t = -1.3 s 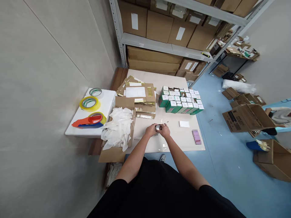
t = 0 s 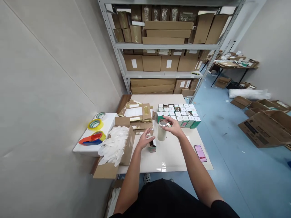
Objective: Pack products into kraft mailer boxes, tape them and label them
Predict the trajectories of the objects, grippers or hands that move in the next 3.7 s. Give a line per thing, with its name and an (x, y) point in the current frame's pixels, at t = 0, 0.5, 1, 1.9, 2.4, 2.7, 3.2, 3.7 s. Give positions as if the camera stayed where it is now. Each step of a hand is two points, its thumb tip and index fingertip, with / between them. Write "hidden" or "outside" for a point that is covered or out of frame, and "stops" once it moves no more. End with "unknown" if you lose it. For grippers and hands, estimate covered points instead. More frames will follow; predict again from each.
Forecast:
cream tumbler with steel rim: (162, 130) (163, 128) (165, 122) (162, 123) (160, 125) stops
left hand: (155, 138)/(151, 127) (167, 124)/(157, 111) (168, 117)/(155, 105) (165, 116)/(151, 105) (164, 116)/(151, 105) (163, 118)/(150, 106) (161, 116)/(146, 105) (157, 115)/(151, 110)
right hand: (163, 127)/(162, 117) (167, 134)/(166, 117) (164, 132)/(169, 114) (160, 135)/(170, 116) (159, 134)/(169, 116) (158, 133)/(169, 115) (157, 133)/(165, 115) (157, 132)/(165, 117)

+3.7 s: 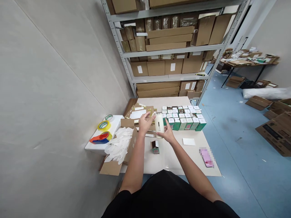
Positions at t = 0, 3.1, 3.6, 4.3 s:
small green product box: (156, 147) (152, 139) stops
left hand: (155, 116)/(151, 111) (149, 136)/(148, 134) (135, 131)/(135, 126) (80, 159)/(84, 154)
right hand: (156, 133)/(166, 119) (154, 137)/(156, 135) (144, 133)/(146, 127) (98, 146)/(101, 143)

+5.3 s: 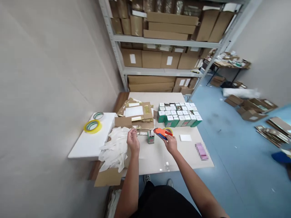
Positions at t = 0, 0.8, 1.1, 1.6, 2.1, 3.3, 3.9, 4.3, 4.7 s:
orange and blue tape dispenser: (163, 134) (182, 148) (188, 153) (191, 157) stops
kraft mailer box with white label: (138, 111) (138, 111) (138, 111) (138, 111) (138, 112) (141, 112) (156, 108) (166, 122) (161, 142)
left hand: (134, 132)/(135, 129) (168, 144)/(165, 142) (178, 140)/(176, 137) (163, 135)/(161, 130) (132, 119)/(130, 115) (128, 109)/(128, 109) (140, 106)/(139, 103) (155, 122)/(151, 117) (155, 146)/(149, 142)

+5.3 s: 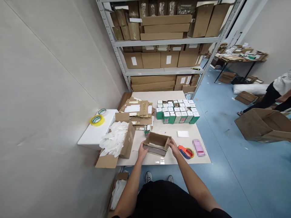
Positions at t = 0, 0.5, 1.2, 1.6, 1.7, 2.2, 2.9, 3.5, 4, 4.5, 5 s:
kraft mailer box with white label: (157, 144) (158, 144) (157, 143) (158, 144) (159, 144) (159, 144) (156, 145) (152, 150) (158, 146) (160, 146) (161, 146)
left hand: (148, 148)/(146, 141) (149, 149)/(150, 143) (148, 145)/(147, 138) (150, 143)/(149, 133) (151, 142)/(152, 133) (152, 144)/(153, 139) (151, 148)/(150, 141) (147, 152)/(146, 146) (152, 148)/(151, 142) (153, 147)/(153, 142) (155, 148)/(154, 142)
right hand: (168, 143)/(168, 137) (168, 144)/(171, 146) (169, 147)/(170, 145) (167, 148)/(170, 147) (168, 148)/(171, 147) (166, 147)/(170, 142) (163, 146)/(166, 141) (159, 150)/(163, 144) (168, 142)/(171, 137) (183, 147)/(184, 147) (189, 152)/(189, 151)

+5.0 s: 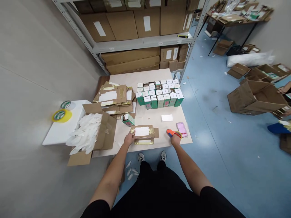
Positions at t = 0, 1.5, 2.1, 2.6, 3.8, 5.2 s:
orange and blue tape dispenser: (174, 134) (157, 131) (155, 130) (153, 130) (151, 128) (164, 128)
kraft mailer box with white label: (144, 134) (152, 133) stops
left hand: (136, 137)/(135, 131) (146, 128)/(147, 125) (140, 130)/(145, 131) (140, 130)/(139, 125) (141, 129)/(140, 131) (144, 136)/(145, 125)
right hand: (171, 136)/(172, 136) (157, 135)/(157, 132) (156, 134)/(156, 132) (155, 134)/(155, 133) (152, 127)/(153, 125) (163, 127)/(167, 126)

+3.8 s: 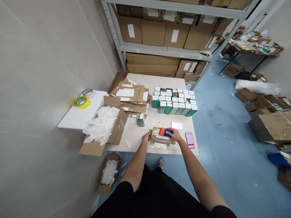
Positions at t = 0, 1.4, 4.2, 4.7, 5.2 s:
orange and blue tape dispenser: (166, 132) (178, 135) (185, 143) stops
kraft mailer box with white label: (161, 138) (163, 137) (161, 129) (162, 136) (165, 134)
left hand: (151, 131)/(150, 133) (155, 138)/(156, 127) (153, 130)/(148, 128) (155, 136)/(151, 129) (153, 135)/(150, 128)
right hand: (166, 132)/(166, 129) (176, 134)/(179, 133) (173, 131)/(173, 132) (170, 136)/(173, 133) (176, 137)/(175, 136)

